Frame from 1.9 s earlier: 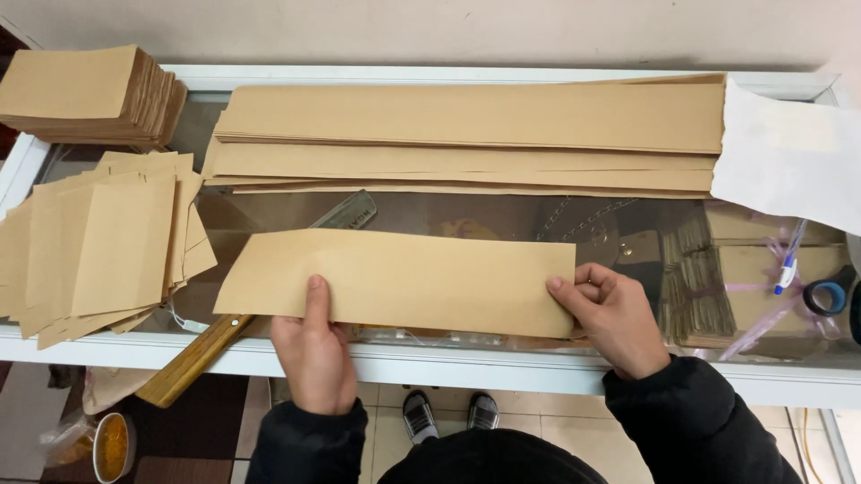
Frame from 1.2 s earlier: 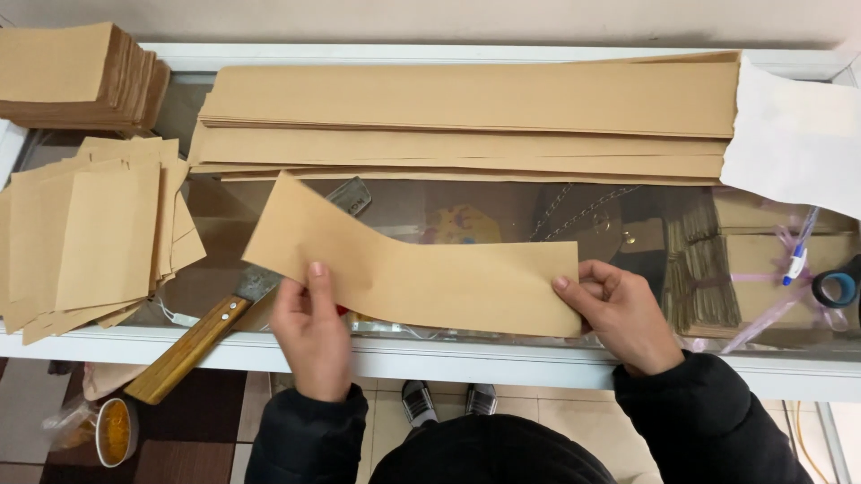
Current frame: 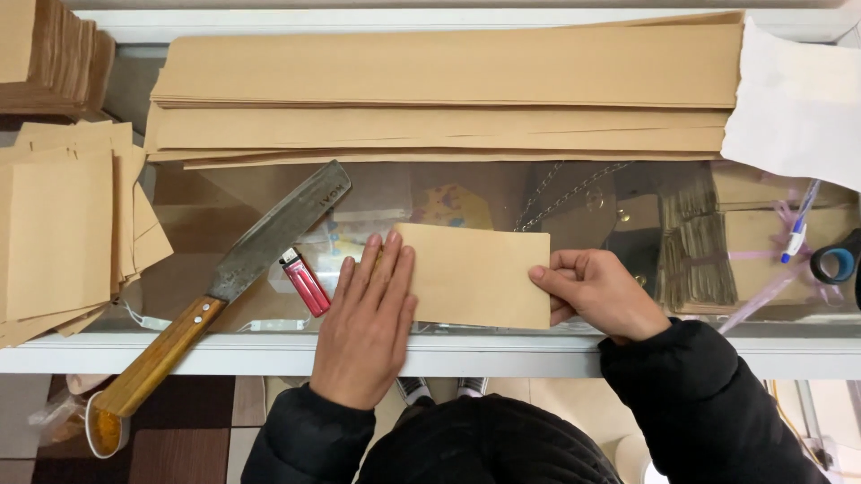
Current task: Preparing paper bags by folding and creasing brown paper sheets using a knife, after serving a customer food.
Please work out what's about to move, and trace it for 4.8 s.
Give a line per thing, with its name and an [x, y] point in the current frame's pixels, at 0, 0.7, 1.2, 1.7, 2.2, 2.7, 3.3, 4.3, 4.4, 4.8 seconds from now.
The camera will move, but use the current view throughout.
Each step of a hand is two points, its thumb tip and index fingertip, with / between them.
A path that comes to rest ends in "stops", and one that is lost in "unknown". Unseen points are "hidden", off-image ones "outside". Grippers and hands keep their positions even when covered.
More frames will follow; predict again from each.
red lighter: [305, 282] [305, 282] [305, 282] [305, 282] [305, 282] [330, 266] [386, 256] [394, 221] [393, 238] [389, 297]
left hand: [413, 299]/[409, 244] [411, 300]/[405, 247] [410, 295]/[405, 245] [440, 307]/[416, 248] [433, 302]/[415, 248] [338, 290]/[304, 250] [390, 275]/[385, 244] [396, 242]/[393, 224] [396, 256]/[393, 238] [390, 309]/[395, 295]
right hand: [529, 271]/[542, 293] [532, 271]/[546, 296] [532, 269]/[545, 291] [554, 251]/[568, 253] [423, 291]/[409, 253] [415, 300]/[415, 278] [413, 302]/[411, 277] [415, 300]/[412, 276] stops

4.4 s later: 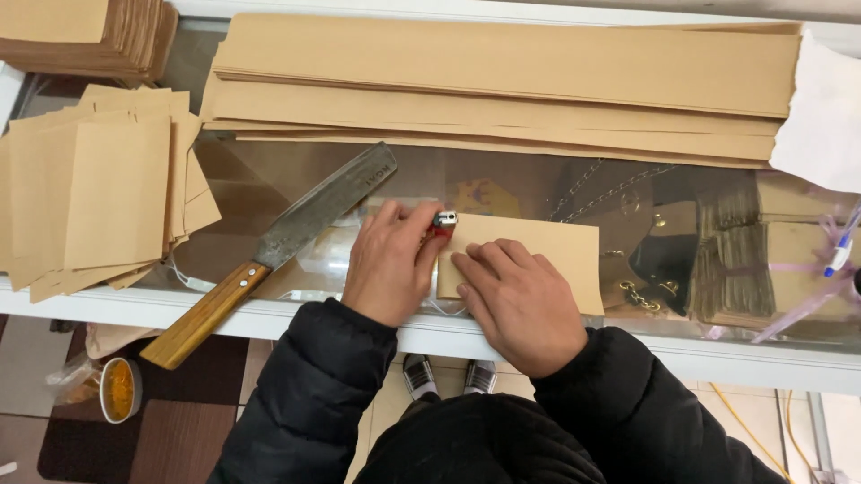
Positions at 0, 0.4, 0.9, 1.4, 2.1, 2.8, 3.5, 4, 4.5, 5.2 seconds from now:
brown paper sheet: [521, 262] [523, 264] [523, 264] [525, 262] [472, 332] [461, 411] [525, 334] [548, 315] [543, 316] [498, 335]
red lighter: [443, 225] [435, 282] [406, 260] [396, 257] stops
large knife with wooden handle: [272, 253] [272, 253] [272, 253] [272, 253] [272, 253] [272, 253] [277, 250] [291, 349] [295, 350] [331, 346]
left hand: [443, 243]/[443, 225] [435, 294]/[442, 281] [410, 291]/[403, 241] [393, 273]/[377, 241] [416, 307]/[424, 306] [414, 362]/[412, 358] [279, 280]/[250, 238] [290, 380]/[271, 334] [296, 380]/[274, 335] [342, 371]/[317, 327]
right hand: [461, 286]/[458, 265] [464, 285]/[460, 265] [488, 277]/[484, 240] [537, 267]/[561, 227] [512, 338]/[541, 272] [466, 436]/[477, 425] [527, 354]/[528, 356] [552, 341]/[543, 331] [545, 343]/[536, 333] [501, 367]/[493, 348]

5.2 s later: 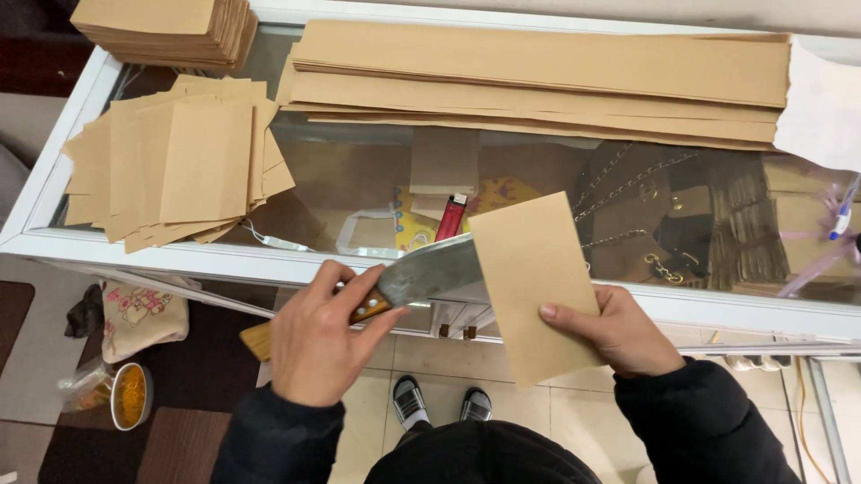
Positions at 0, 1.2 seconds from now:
large knife with wooden handle: [397, 284] [379, 282]
left hand: [403, 310]/[381, 270] [380, 309]/[359, 267]
right hand: [543, 312]/[532, 303] [561, 314]/[552, 311]

